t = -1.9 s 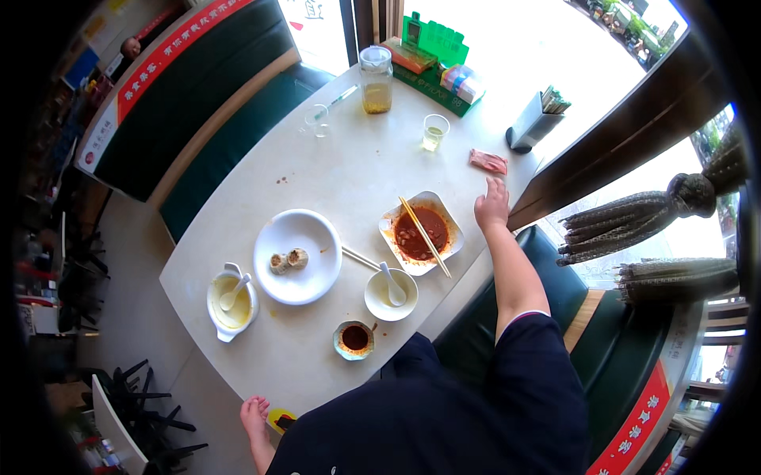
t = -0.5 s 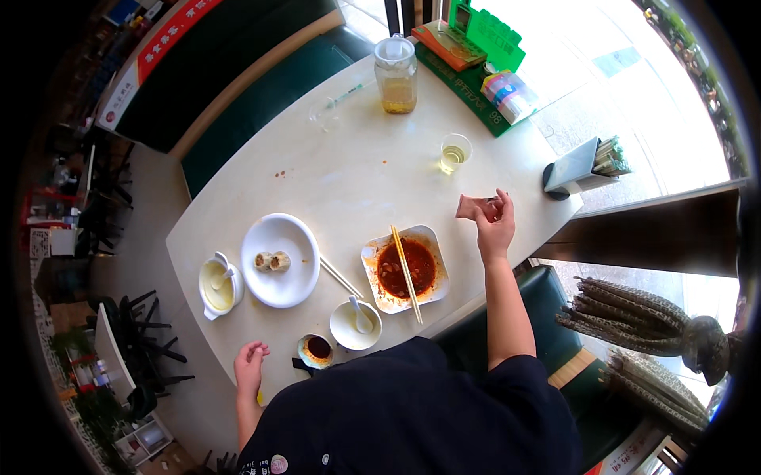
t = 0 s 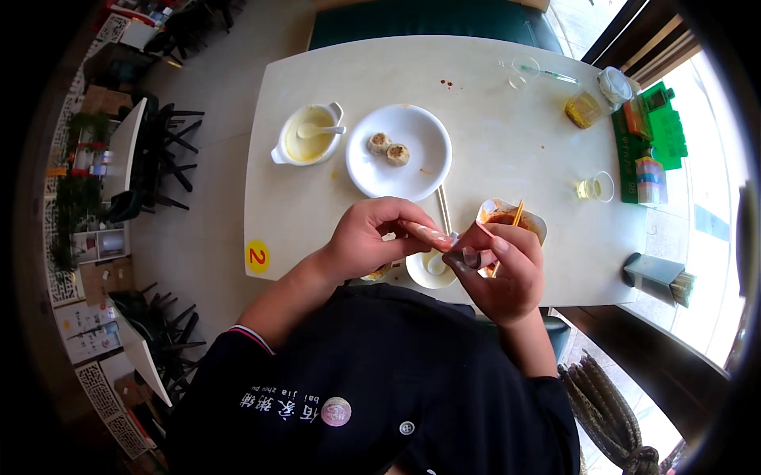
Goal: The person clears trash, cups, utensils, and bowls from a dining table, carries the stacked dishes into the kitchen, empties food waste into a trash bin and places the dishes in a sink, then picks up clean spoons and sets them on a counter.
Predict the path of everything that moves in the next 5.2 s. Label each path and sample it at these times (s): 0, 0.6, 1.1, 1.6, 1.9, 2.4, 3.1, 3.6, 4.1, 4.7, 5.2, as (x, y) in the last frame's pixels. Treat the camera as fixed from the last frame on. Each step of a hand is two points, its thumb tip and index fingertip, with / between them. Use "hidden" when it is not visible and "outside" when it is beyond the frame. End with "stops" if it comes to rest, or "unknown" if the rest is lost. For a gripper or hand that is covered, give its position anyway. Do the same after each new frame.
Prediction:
pink snack packet: (449, 241) (447, 241) (586, 250) (580, 259) stops
sauce-stained pair of chopsticks: (518, 214) (518, 214) (518, 214) (482, 247) (478, 241) (492, 246) (588, 308) (611, 307) (589, 310) (584, 319) (574, 312)
small sauce dish: (377, 273) (377, 273) (377, 273) (375, 258) (376, 260) (372, 251) (474, 230) (490, 241) (496, 242) (492, 236) (490, 238)
left hand: (426, 249)/(438, 230) (417, 248)/(423, 231) (342, 231)/(349, 223) (353, 267)/(353, 258) (358, 265)/(363, 259) (354, 255)/(361, 249) (460, 235)/(457, 211) (477, 247)/(473, 227) (485, 248)/(478, 230) (481, 245)/(474, 222) (483, 238)/(472, 227)
right hand: (458, 255)/(489, 240) (447, 255)/(482, 227) (593, 258)/(599, 259) (501, 262)/(511, 257) (501, 258)/(510, 253) (518, 247)/(518, 237) (554, 309)/(536, 292) (519, 304)/(517, 293) (511, 296)/(509, 286) stops

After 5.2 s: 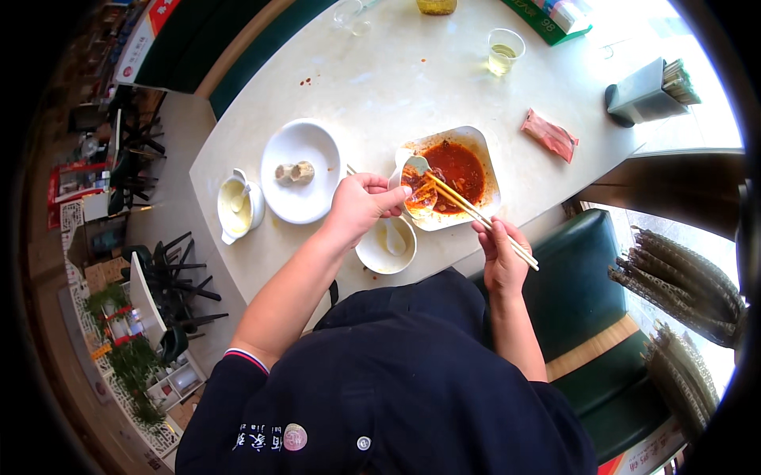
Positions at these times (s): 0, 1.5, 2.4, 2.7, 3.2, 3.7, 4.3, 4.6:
sauce-stained pair of chopsticks: (480, 220) (502, 206) (502, 199) (504, 196) (509, 202) (498, 194) stops
small sauce dish: (414, 186) (398, 189) (288, 203) (294, 199) (289, 193) stops
two dumplings: (294, 173) (294, 173) (294, 173) (294, 173) hidden hidden (299, 165) (290, 155)
left hand: (407, 191)/(396, 188) (393, 202)/(390, 194) (289, 213)/(290, 207) (296, 202)/(292, 196) (320, 175)/(301, 165) (314, 176)/(302, 168) (308, 173)/(295, 168) (303, 158)/(286, 152)
right hand: (495, 224)/(489, 218) (517, 206)/(512, 201) (516, 197)/(512, 192) (517, 194)/(513, 192) (517, 198)/(513, 195) (511, 191)/(506, 189) stops

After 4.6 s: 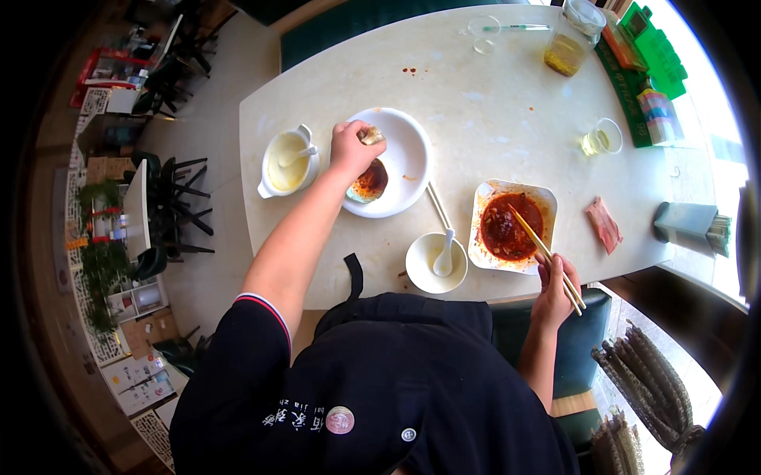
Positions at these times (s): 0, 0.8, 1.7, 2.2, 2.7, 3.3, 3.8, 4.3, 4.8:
sauce-stained pair of chopsticks: (547, 256) (552, 269) (557, 272) (557, 272) (556, 268) (556, 264) (551, 251) (561, 248) (550, 251)
two dumplings: (371, 135) (482, 199) (508, 231) (504, 228) (508, 230) (500, 230) stops
left hand: (383, 144)/(366, 131) (472, 207)/(479, 182) (499, 242)/(516, 211) (493, 237)/(507, 210) (496, 241)/(514, 212) (418, 222)/(426, 207) (389, 246)/(387, 231) (407, 265)/(406, 260) (421, 269)/(429, 250)
right hand: (560, 260)/(555, 255) (562, 272)/(560, 266) stops

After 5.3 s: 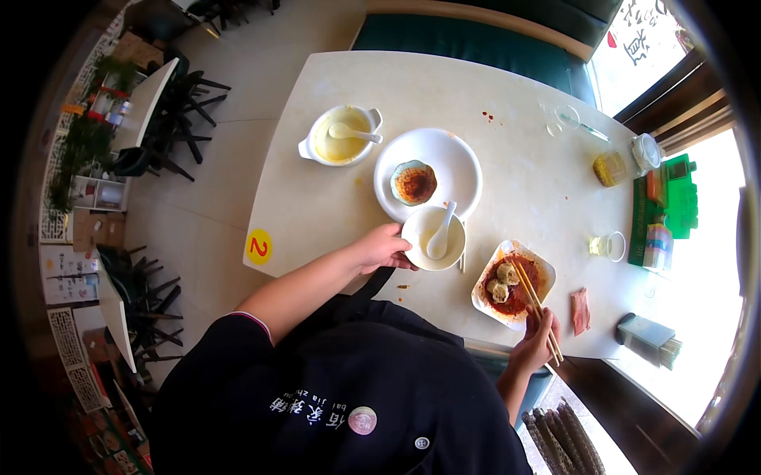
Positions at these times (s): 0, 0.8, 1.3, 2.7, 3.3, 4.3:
sauce-stained pair of chopsticks: (537, 310) (542, 307) (536, 289) (396, 205) (483, 236) (473, 220)
pale pair of chopsticks: (464, 258) (464, 258) (464, 258) (464, 258) (464, 258) (459, 230)
small sauce dish: (414, 183) (414, 183) (414, 183) (358, 150) (415, 177) (426, 172)
small white bowl with spoon: (433, 239) (326, 136) (331, 135) (344, 146) (412, 175) (426, 174)
white handled bowl with spoon: (341, 135) (341, 135) (341, 135) (358, 150) (414, 179) (428, 174)
left hand: (412, 245)/(419, 237) (315, 152)/(325, 155) (321, 143)/(312, 142) (326, 160)/(332, 167) (377, 184)/(381, 190) (348, 203)/(353, 209)
right hand: (551, 316)/(546, 310) (557, 317)/(553, 311) (567, 299)/(555, 274) (384, 174)/(379, 188) (463, 237)/(466, 247) (458, 253)/(459, 252)

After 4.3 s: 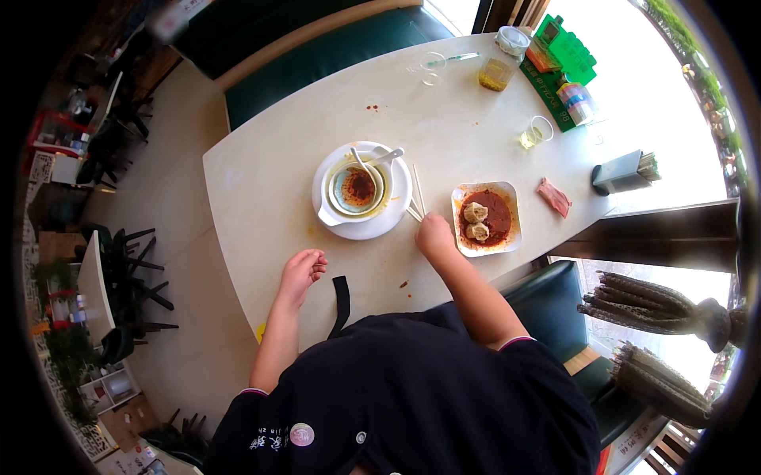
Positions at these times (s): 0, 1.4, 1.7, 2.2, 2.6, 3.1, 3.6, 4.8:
sauce-stained pair of chopsticks: (419, 196) (325, 242) (301, 281) (332, 245) (353, 259) (382, 224) (341, 247) (376, 251)
pale pair of chopsticks: (414, 213) (324, 254) (300, 303) (326, 268) (345, 274) (375, 224) (344, 246) (379, 248)
empty clear plastic cup: (432, 68) (432, 68) (433, 71) (494, 109) (535, 121) (412, 185) (352, 219) (404, 226)
clear plastic cup with tea: (535, 133) (535, 133) (535, 133) (535, 133) (535, 133) (535, 133) (537, 134) (408, 221)
left hand: (314, 254)/(321, 256) (333, 250)/(332, 263) (312, 290)/(316, 308) (342, 257)/(344, 269) (367, 249)/(360, 272) (370, 196)/(379, 184) (324, 219)/(351, 215) (367, 223)/(393, 215)
right hand: (426, 230)/(427, 228) (437, 112)/(438, 95) (431, 84)/(431, 69) (515, 113)/(507, 118) (551, 131)/(545, 131) (426, 215)/(430, 204) (528, 135)/(560, 120) (417, 247)/(403, 183)

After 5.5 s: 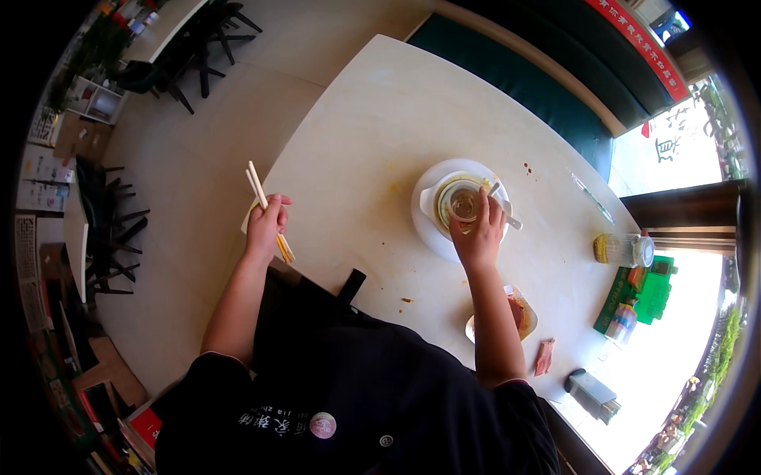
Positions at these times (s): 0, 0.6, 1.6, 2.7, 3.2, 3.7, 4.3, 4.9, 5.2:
pink snack packet: (545, 356) (545, 356) (545, 356) (545, 356) (549, 342) (532, 341) (450, 271) (277, 185) (262, 172)
sauce-stained pair of chopsticks: (270, 211) (270, 184) hidden hidden hidden hidden hidden hidden hidden
pale pair of chopsticks: (268, 214) (271, 183) hidden hidden hidden hidden hidden hidden hidden
clear chopstick wrapper with green print: (592, 198) (592, 198) (592, 198) (539, 179) (432, 244) (475, 300) (397, 227) (245, 166) (228, 153)
left hand: (276, 195)/(288, 203) (276, 174)/(276, 178) (244, 165)/(246, 163) (398, 244)/(401, 245) (413, 225)/(421, 238) (474, 300)/(474, 310) (407, 292)/(416, 281) (258, 218)/(264, 211) (243, 211)/(247, 205)
right hand: (459, 218)/(483, 189) (478, 267)/(505, 252) (511, 303)/(528, 298) (484, 246)/(490, 237) (548, 345)/(561, 346) (537, 334)/(547, 335) (508, 288)/(532, 259) (301, 146)/(307, 156) (282, 127)/(288, 138)

